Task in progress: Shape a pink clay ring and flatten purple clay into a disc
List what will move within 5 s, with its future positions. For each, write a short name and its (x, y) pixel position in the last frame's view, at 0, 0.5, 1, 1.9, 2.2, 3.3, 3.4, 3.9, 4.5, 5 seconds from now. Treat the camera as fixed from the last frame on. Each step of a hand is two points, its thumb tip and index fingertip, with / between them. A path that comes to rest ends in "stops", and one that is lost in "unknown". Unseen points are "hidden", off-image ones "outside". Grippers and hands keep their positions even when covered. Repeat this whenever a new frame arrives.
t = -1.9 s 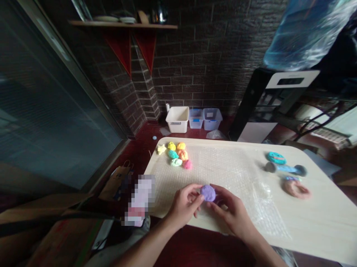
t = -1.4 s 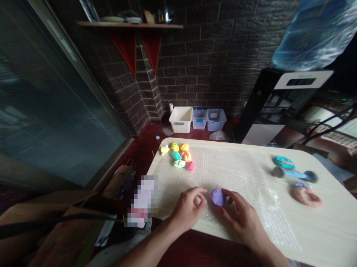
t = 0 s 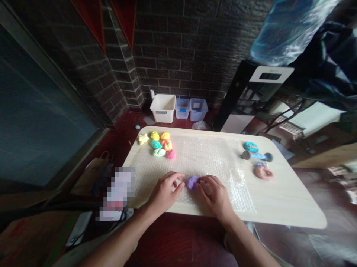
purple clay piece: (193, 182) (192, 181) (192, 183) (191, 187) (191, 189) (193, 190) stops
left hand: (181, 184)/(185, 178) (187, 185)/(189, 175) (192, 186)/(193, 184) (192, 182)/(194, 182) (192, 184)/(194, 184) (194, 185)/(195, 184) (194, 184)/(195, 182) (194, 185)/(195, 183) (195, 187)/(196, 187) (194, 187)/(195, 187)
right hand: (198, 183)/(197, 182) (194, 184)/(195, 176) (196, 184)/(192, 183) (194, 184)/(191, 184) (193, 185)/(191, 186) (196, 184)/(193, 185) (196, 183)/(194, 183) (195, 185)/(193, 183) (195, 184)/(193, 183) (194, 187)/(192, 187)

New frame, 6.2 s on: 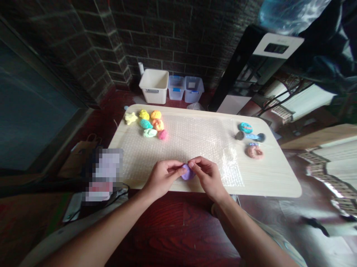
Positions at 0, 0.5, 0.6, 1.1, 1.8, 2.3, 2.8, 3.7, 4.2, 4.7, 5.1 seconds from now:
left hand: (190, 170)/(190, 168) (187, 167)/(189, 166) (186, 167)/(188, 166) (186, 166)/(187, 166) (187, 166)/(188, 166) (187, 166)/(188, 166) (186, 166)/(187, 171) (186, 165)/(186, 165) (187, 167)/(187, 169) (186, 167)/(186, 172) (184, 164)/(186, 168)
right hand: (189, 164)/(188, 166) (188, 164)/(188, 164) (187, 166)/(186, 164) (188, 164)/(186, 167) (188, 164)/(185, 163) (189, 164)/(187, 166) (188, 165)/(186, 169) (188, 164)/(186, 165) (186, 166)/(184, 167) (188, 165)/(186, 168) (185, 170)/(184, 167)

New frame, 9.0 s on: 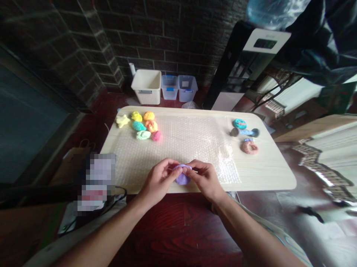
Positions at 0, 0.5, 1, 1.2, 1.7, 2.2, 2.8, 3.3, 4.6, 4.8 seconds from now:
purple clay piece: (182, 174) (182, 174) (180, 171) (182, 172) (182, 171) (184, 170) (184, 171) (183, 172) (184, 168) (184, 167)

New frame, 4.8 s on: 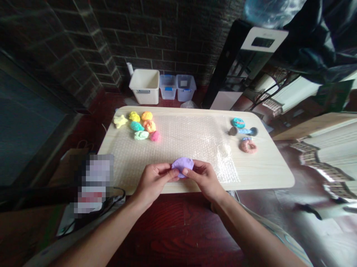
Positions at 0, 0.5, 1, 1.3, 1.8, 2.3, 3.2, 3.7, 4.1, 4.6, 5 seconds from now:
purple clay piece: (182, 167) (183, 168) (180, 171) (179, 169) (175, 171) (180, 171) (182, 169) (182, 168) (181, 168) (177, 168) (178, 166)
right hand: (184, 171)/(179, 167) (182, 173)/(180, 169) (181, 177)/(178, 171) (183, 173)/(179, 168) (182, 174)/(179, 169) (183, 175)/(178, 170) (182, 177)/(178, 168) (184, 174)/(178, 172) (181, 175)/(182, 179) (181, 177)/(177, 175) (182, 176)/(178, 176)

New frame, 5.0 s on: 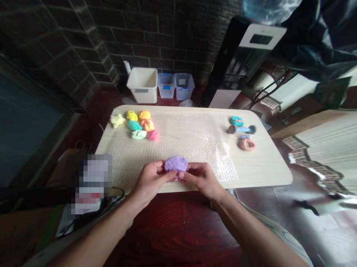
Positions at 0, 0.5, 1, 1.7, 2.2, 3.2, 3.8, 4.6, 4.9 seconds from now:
purple clay piece: (176, 165) (179, 166) (180, 165) (175, 169) (178, 171) hidden (159, 171) (178, 168) (177, 170)
left hand: (182, 171)/(180, 167) (183, 174)/(182, 175) (181, 173)/(180, 173) (177, 166)/(177, 168) (179, 167)/(177, 173) (144, 151)/(171, 150) (147, 139)/(173, 151) (179, 164)/(184, 170) (176, 165)/(181, 172)
right hand: (180, 175)/(176, 175) (181, 178)/(175, 177) (182, 178)/(180, 178) (178, 183)/(178, 181) (177, 178)/(177, 182) (136, 180)/(141, 151) (157, 167)/(153, 160) (180, 159)/(179, 162) (178, 161)/(175, 163)

